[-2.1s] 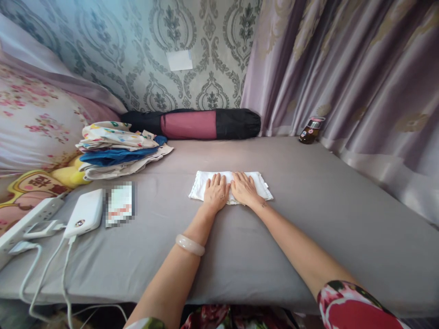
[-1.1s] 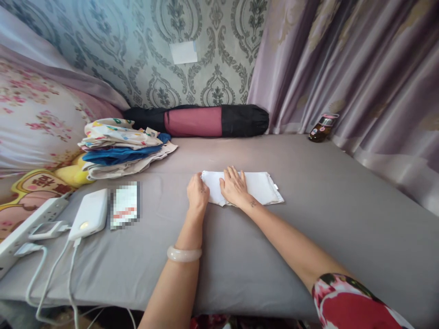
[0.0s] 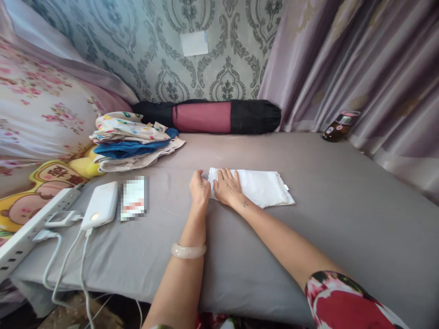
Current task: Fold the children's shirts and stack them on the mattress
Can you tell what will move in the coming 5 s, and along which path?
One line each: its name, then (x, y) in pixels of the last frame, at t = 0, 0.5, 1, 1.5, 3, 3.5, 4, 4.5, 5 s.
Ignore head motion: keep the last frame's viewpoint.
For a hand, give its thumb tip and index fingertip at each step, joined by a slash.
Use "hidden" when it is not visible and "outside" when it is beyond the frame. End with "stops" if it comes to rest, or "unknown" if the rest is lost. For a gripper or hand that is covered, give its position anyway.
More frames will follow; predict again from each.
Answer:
white folded shirt: (248, 187) (250, 187) (251, 187) (249, 186) (249, 186) (249, 186) (251, 188) (252, 189) (271, 184)
left hand: (201, 179)/(204, 171) (199, 178)/(202, 170) (212, 177)/(215, 166) (222, 183)/(228, 175) (240, 189)/(235, 177) (227, 183)/(224, 175) (214, 179)/(207, 175) unknown
right hand: (215, 180)/(218, 170) (208, 183)/(210, 171) (220, 179)/(218, 168) (226, 180)/(224, 173) (255, 182)/(259, 173) (261, 180)/(269, 173) (281, 175)/(278, 175) (274, 184)/(279, 188) (291, 182)/(292, 184)

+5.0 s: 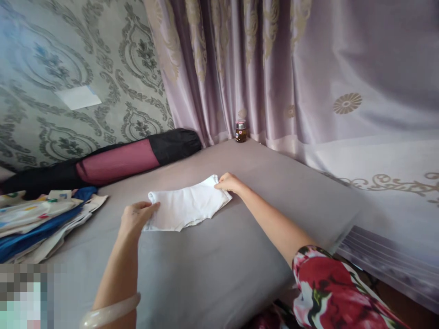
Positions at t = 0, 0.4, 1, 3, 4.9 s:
white folded shirt: (187, 206) (242, 172) (268, 160) (210, 172) (210, 172)
left hand: (159, 205)/(154, 208) (218, 173)/(217, 179) (248, 167)/(248, 170) (144, 272)/(150, 271) (68, 260)/(84, 249)
right hand: (218, 188)/(220, 190) (264, 159)/(268, 159) unknown

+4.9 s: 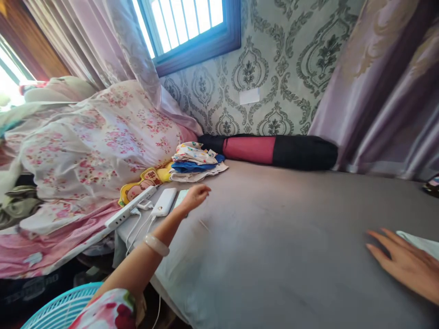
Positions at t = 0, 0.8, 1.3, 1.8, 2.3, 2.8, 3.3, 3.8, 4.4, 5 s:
colorful letter-print child's shirt: (192, 151) (193, 151) (202, 147) (237, 163) (256, 183) (285, 212) (280, 218) (281, 220) (302, 212) (303, 209)
left hand: (207, 193)/(212, 193) (185, 158)/(181, 156) (193, 137)/(195, 136) (231, 140)/(231, 141) (257, 152)/(256, 152) (254, 179)/(259, 174) (271, 175)/(268, 178) (281, 173)/(281, 180) (276, 210)/(262, 194) (246, 186)/(250, 185)

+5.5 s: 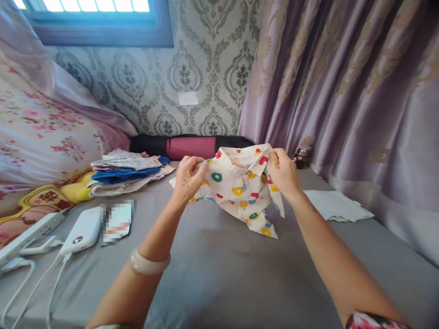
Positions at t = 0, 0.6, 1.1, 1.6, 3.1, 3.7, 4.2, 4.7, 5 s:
colorful letter-print child's shirt: (238, 185) (223, 167) (221, 150) (230, 143) hidden (217, 227) (220, 213) (219, 203) (220, 206)
left hand: (205, 164)/(207, 165) (179, 110)/(182, 108) (191, 105)/(194, 107) (199, 112)/(198, 113) (129, 92)/(137, 92) (193, 171)/(195, 170) (198, 173)/(200, 173) (199, 172)/(201, 171) (203, 172)/(203, 173)
right hand: (271, 151)/(266, 155) (269, 127)/(264, 133) (264, 111)/(259, 118) (262, 113)/(258, 117) (274, 101)/(268, 106) (244, 170)/(242, 172) (242, 173)/(238, 174) (237, 170)/(234, 171) (235, 172)/(233, 174)

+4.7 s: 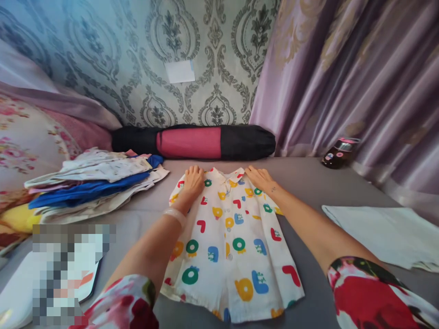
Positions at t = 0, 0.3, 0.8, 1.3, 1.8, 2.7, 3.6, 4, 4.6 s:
left hand: (200, 178)/(202, 176) (205, 176)/(205, 177) (210, 175)/(213, 174) (201, 179)/(192, 183) (175, 184)/(167, 186) (207, 204)/(207, 193) (182, 227)/(174, 220) (169, 247)/(163, 243) (170, 253)/(170, 239)
right hand: (251, 174)/(247, 174) (248, 175)/(245, 178) (240, 174)/(240, 174) (253, 171)/(259, 182) (274, 188)/(277, 187) (249, 199)/(250, 189) (264, 229)/(263, 211) (284, 258)/(291, 255) (288, 263)/(294, 268)

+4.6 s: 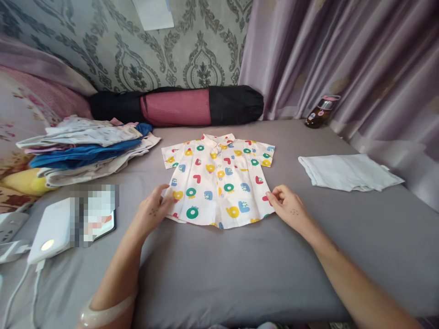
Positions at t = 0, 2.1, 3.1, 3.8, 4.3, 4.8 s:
left hand: (174, 196)/(172, 189) (221, 217)/(228, 200) (224, 228)/(233, 205) (224, 223)/(226, 200) (188, 192)/(182, 180) (190, 188)/(187, 184)

